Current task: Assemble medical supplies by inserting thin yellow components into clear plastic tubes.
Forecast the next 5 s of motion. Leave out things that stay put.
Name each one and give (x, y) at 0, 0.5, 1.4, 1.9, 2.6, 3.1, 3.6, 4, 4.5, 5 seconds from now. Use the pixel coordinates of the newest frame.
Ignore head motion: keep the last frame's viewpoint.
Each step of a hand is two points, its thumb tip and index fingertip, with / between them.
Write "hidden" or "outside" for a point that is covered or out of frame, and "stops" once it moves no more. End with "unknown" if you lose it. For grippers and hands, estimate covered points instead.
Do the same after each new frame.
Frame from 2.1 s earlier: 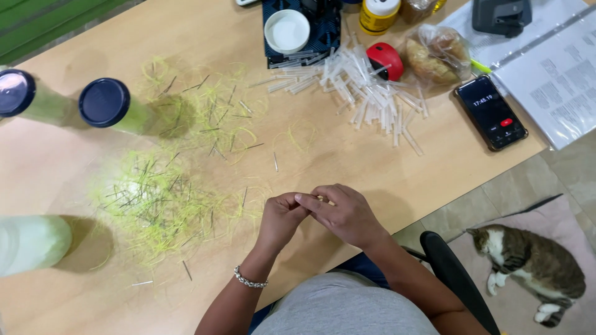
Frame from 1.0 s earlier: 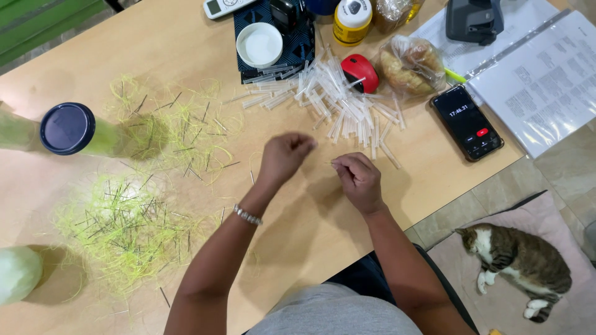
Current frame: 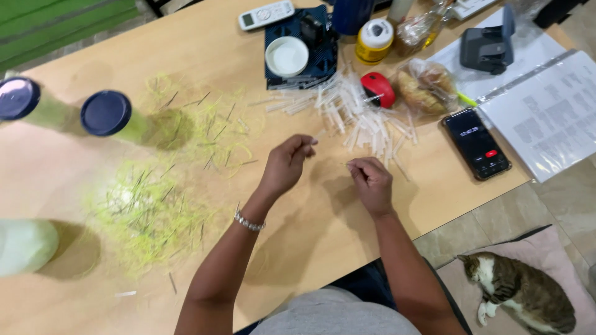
needle with coiled yellow thread: (346, 165) (290, 226) (263, 245) (266, 242) (275, 251) (280, 244) (278, 251) (276, 253) (277, 252) (276, 248)
clear plastic tube: (312, 142) (247, 224) (252, 244) (254, 243) (271, 253) (276, 246) (277, 250) (271, 254) (274, 254) (273, 249)
left hand: (310, 147)/(315, 144) (255, 226)/(257, 224) (264, 240)/(260, 238) (270, 242)/(266, 237) (277, 253)/(279, 244) (280, 248)/(283, 239) (279, 254)/(278, 253) (278, 254)/(277, 253) (279, 251)/(281, 248) (273, 252)/(279, 240)
right hand: (350, 165)/(350, 165) (298, 221)/(295, 224) (275, 240)/(273, 244) (271, 241)/(268, 241) (276, 253)/(270, 247) (284, 243)/(277, 241) (281, 259)/(274, 252) (274, 261)/(270, 256) (275, 254)/(273, 253) (278, 245)/(276, 243)

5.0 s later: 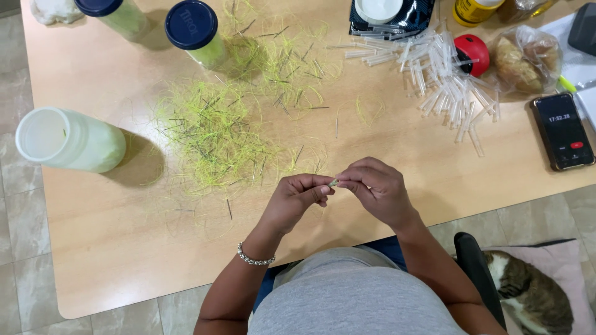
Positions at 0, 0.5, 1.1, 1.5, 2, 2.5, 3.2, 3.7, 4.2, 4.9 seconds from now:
needle with coiled yellow thread: (333, 183) (332, 176) (282, 162) (30, 131) hidden hidden hidden hidden hidden hidden
clear plastic tube: (330, 184) (329, 178) (280, 164) (28, 132) hidden hidden hidden hidden hidden hidden
needle with long yellow thread: hidden hidden hidden hidden hidden (238, 110) (414, 5) (285, 94) (500, 111) (366, 157)
left hand: (327, 188)/(333, 179) (326, 182)/(331, 172) (275, 170)/(280, 161) (30, 140)/(26, 129) (225, 137)/(226, 127) (239, 128)/(235, 115) (221, 132)/(211, 122) (316, 163)/(274, 100) (215, 107)/(221, 115) (342, 166)/(337, 135)
right hand: (340, 179)/(339, 177) (335, 174)/(339, 173) (323, 180)/(321, 175) (326, 180)/(321, 175) (274, 110)/(273, 97) (246, 113)/(234, 107) (410, 4)/outside (293, 102)/(290, 88) (519, 54)/(521, 29) (355, 129)/(343, 112)

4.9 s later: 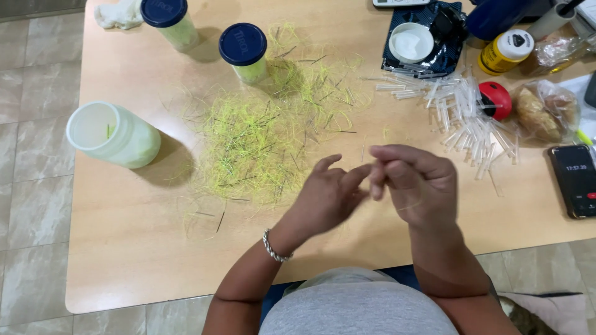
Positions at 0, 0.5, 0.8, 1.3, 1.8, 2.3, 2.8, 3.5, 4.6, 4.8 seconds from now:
needle with long yellow thread: (396, 191) (551, 183) (513, 177) (461, 204) (258, 275) (223, 293) (226, 317) hidden (352, 191) (349, 180)
left hand: (368, 196)/(367, 167) (269, 128)/(271, 131) (322, 163)/(318, 146) (353, 222)/(362, 219) (231, 277)/(250, 276) (192, 305)/(214, 301) (206, 320)/(227, 314) (240, 217)/(248, 214) (347, 188)/(353, 188) (348, 185)/(354, 178)
right hand: (391, 165)/(380, 148) outside (519, 153)/(499, 148) (491, 168)/(471, 164) (337, 223)/(321, 212) (323, 144)/(330, 144) (174, 207)/(177, 188) (245, 232)/(222, 193) (418, 155)/(417, 131) (382, 177)/(377, 156)

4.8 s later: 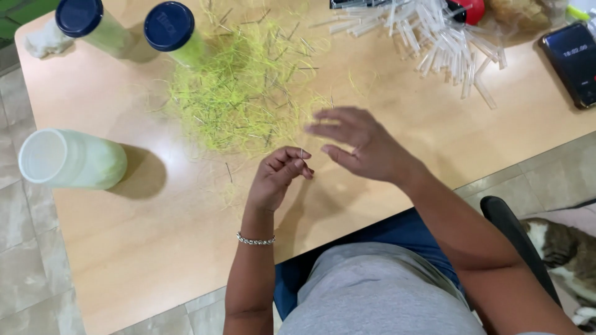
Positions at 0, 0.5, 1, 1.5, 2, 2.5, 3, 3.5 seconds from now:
needle with long yellow thread: (303, 156) (315, 155) (313, 155) (306, 149) (306, 141) (293, 137) (305, 153) (305, 159)
left hand: (302, 162)/(307, 154) (314, 154)/(320, 150) (309, 154)/(314, 146) (291, 144)/(294, 132) (305, 148)/(301, 130) (293, 144)/(301, 131) (307, 161)/(308, 142) (306, 170)/(312, 153)
right hand: (323, 146)/(310, 126) (319, 147)/(311, 147) (318, 143)/(309, 141) (316, 152)/(310, 149) (322, 144)/(318, 153) (500, 112)/(494, 126) (318, 146)/(305, 141) (308, 146)/(295, 148)

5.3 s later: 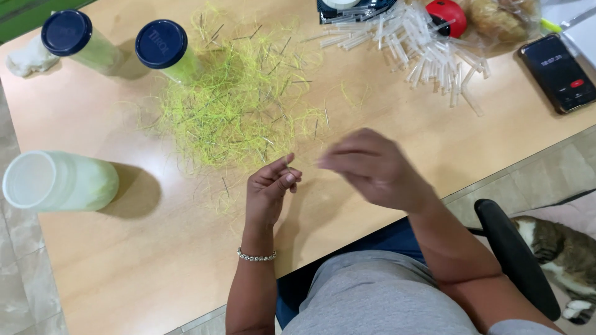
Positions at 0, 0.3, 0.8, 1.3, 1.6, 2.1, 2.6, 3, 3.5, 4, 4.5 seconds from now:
needle with long yellow thread: (289, 166) (294, 173) (298, 182) (290, 173) (285, 164) (292, 155) (300, 171) (311, 179) (298, 170) (303, 165) (295, 160)
left hand: (293, 176)/(288, 156) (299, 184)/(298, 166) (301, 194)/(303, 175) (290, 175)/(279, 153) (289, 173)/(277, 151) (292, 166)/(294, 151) (307, 181)/(305, 163) (314, 196)/(314, 174) (305, 183)/(299, 159) (306, 173)/(304, 158) (303, 171)/(297, 153)
right hand: (337, 164)/(325, 163) (306, 163)/(291, 166) (304, 164)/(297, 165) (303, 176)/(299, 175) (307, 176)/(304, 174) (405, 167)/(404, 167) (317, 164)/(303, 164) (313, 162)/(309, 163) (312, 174)/(312, 175) (319, 177)/(316, 185) (377, 146)/(366, 145)

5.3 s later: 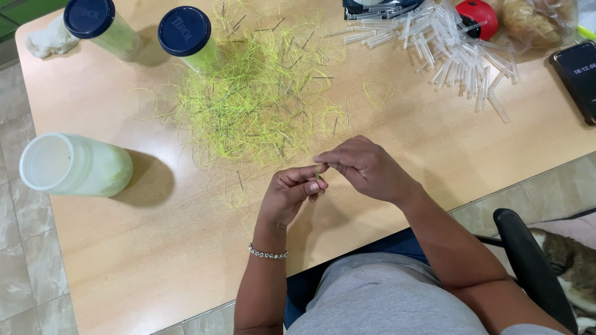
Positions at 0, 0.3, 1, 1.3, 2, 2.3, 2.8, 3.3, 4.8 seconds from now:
needle with long yellow thread: (318, 174) (320, 176) (319, 163) (324, 163) (319, 165) (321, 166) (326, 165) (330, 170) (325, 170)
left hand: (319, 187)/(322, 169) (319, 189)/(324, 173) (322, 172)/(322, 166) (326, 172)/(327, 158) (324, 175)/(319, 157) (325, 175)/(320, 159) (325, 175)/(323, 183) (328, 180)/(327, 183) (326, 172)/(324, 169)
right hand: (331, 161)/(318, 162) (325, 161)/(319, 162) (332, 167)/(331, 171) (339, 158)/(335, 158) (333, 164)/(328, 167) (334, 173)/(327, 168) (331, 172)/(329, 167) (329, 179)/(330, 151) (333, 169)/(326, 170)

